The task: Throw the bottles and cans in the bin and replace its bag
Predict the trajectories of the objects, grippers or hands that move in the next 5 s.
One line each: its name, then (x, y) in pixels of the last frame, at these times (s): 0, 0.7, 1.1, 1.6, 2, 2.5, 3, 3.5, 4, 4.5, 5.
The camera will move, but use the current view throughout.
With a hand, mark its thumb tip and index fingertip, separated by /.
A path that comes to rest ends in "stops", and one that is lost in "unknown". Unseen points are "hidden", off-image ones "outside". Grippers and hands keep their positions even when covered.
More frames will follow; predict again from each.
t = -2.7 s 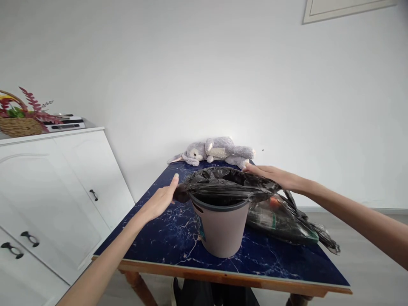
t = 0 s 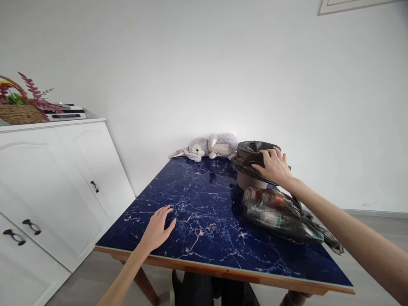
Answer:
tied black bag of bottles and cans: (280, 214) (280, 214) (280, 214) (280, 214) (280, 214) (280, 214) (280, 214) (280, 214) (273, 211) (224, 209) (230, 211)
left hand: (175, 219)/(174, 210) (178, 223)/(176, 210) (178, 222)/(176, 210) (177, 221)/(176, 210) (176, 220)/(175, 210) (177, 220)/(175, 211) (177, 219)/(175, 210) (177, 220)/(175, 210) (176, 220)/(175, 211) (198, 219)/(205, 211) (209, 206)/(209, 209)
right hand: (254, 162)/(259, 152) (227, 229)/(226, 238) (227, 230)/(225, 239) (227, 229)/(226, 239) (227, 228)/(226, 237) (228, 228)/(226, 238) (228, 228)/(226, 238) (264, 232)/(261, 236) (304, 218)/(296, 214) (241, 231)/(236, 227) (228, 231)/(229, 237)

